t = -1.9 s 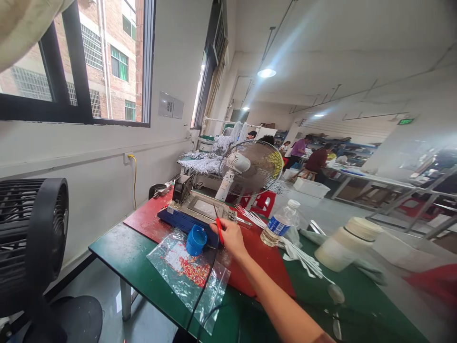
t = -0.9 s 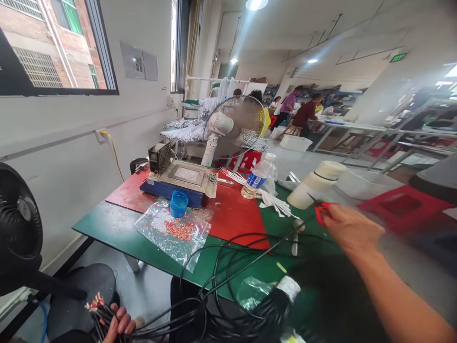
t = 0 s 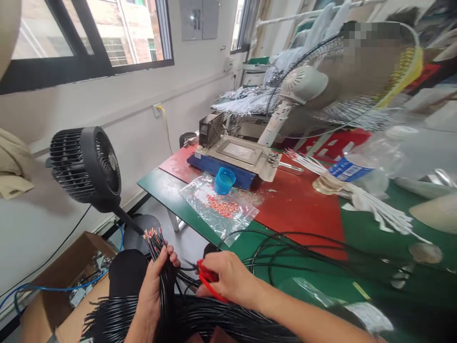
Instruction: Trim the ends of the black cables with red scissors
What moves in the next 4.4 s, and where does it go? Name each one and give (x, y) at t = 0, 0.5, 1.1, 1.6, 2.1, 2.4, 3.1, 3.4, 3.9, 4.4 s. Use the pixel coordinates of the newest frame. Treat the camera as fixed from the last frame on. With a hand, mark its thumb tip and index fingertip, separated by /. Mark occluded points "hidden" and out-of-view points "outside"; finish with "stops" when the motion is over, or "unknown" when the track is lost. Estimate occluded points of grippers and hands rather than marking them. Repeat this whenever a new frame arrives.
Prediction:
red-handled scissors: (204, 275) (198, 274) (205, 266) (206, 265) (207, 272) (205, 274) (198, 276) (195, 277) (212, 248) (212, 247)
thick bundle of black cables: (164, 276) (155, 278) (155, 280) (142, 282) (153, 284) (159, 283) (151, 264) (151, 259) (181, 261) (182, 263)
few loose black cables: (239, 259) (199, 275) (192, 262) (192, 262) (192, 266) (190, 270) (181, 278) (179, 278) hidden hidden
left hand: (170, 248)/(168, 244) (159, 255)/(155, 245) (165, 261)/(161, 253) (149, 261)/(146, 256) (153, 259)/(158, 262) (165, 268)/(164, 260) (160, 248)/(156, 241) (154, 241)/(153, 238) (197, 257)/(194, 260) (199, 262)/(195, 262)
right hand: (196, 286)/(208, 283) (188, 287)/(204, 285) (190, 268)/(204, 274) (194, 271)/(206, 276) (194, 273)/(205, 279) (192, 276)/(203, 282) unknown

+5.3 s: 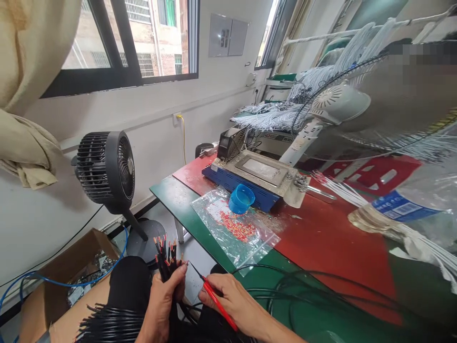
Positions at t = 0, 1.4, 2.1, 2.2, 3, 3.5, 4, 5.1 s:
red-handled scissors: (211, 293) (219, 284) (218, 289) (218, 290) (218, 284) stops
thick bundle of black cables: (170, 280) (183, 285) (186, 289) stops
left hand: (186, 263)/(182, 275) (203, 282)/(197, 288) (198, 283)/(200, 298) (198, 283)/(200, 296) (198, 285)/(198, 286) (202, 290)/(204, 301) (199, 281)/(198, 293) (197, 290)/(197, 292)
right hand: (197, 293)/(219, 300) (205, 275)/(209, 296) (206, 281)/(206, 303) (204, 290)/(204, 302) (206, 274)/(208, 292) (207, 274)/(206, 293) (207, 276)/(210, 291) (208, 282)/(213, 298)

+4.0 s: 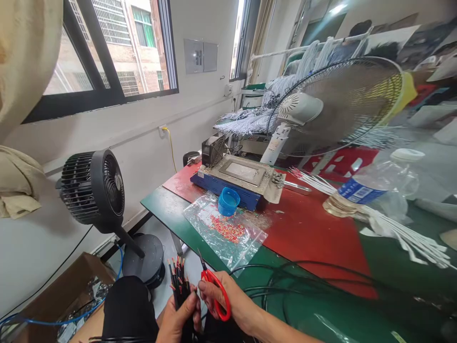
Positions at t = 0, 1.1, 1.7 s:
left hand: (194, 291)/(195, 303) (193, 300)/(194, 303) (197, 305)/(199, 308)
right hand: (199, 283)/(205, 299) (201, 290)/(208, 305) (200, 294)/(201, 306)

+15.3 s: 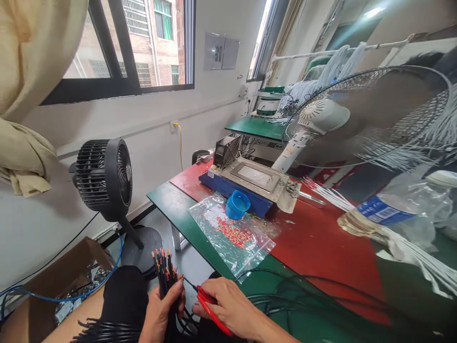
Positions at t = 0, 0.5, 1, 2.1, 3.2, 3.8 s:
red-handled scissors: (206, 303) (204, 303) (205, 302) (213, 291) stops
thick bundle of black cables: (169, 290) (168, 291) (170, 291) (178, 295) stops
left hand: (181, 278)/(182, 283) (182, 279)/(181, 284) (182, 278)/(182, 281) (193, 292)/(193, 299) (193, 293)/(194, 298) (196, 296)/(198, 309)
right hand: (191, 306)/(215, 309) (191, 301)/(213, 313) (192, 295)/(214, 310) (197, 289)/(203, 304) (200, 284)/(205, 308) (200, 281)/(203, 310)

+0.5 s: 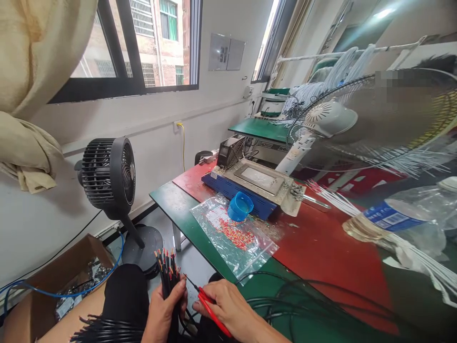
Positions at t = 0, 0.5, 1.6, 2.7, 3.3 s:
red-handled scissors: (206, 303) (207, 303) (216, 292) stops
thick bundle of black cables: (171, 290) (172, 290) (180, 294) stops
left hand: (184, 278)/(183, 283) (184, 278)/(184, 280) (195, 292)/(195, 299) (196, 293)/(196, 297) (198, 296)/(200, 309)
right hand: (194, 301)/(215, 314) (194, 295)/(216, 310) (200, 289)/(205, 304) (203, 284)/(208, 309) (203, 281)/(205, 310)

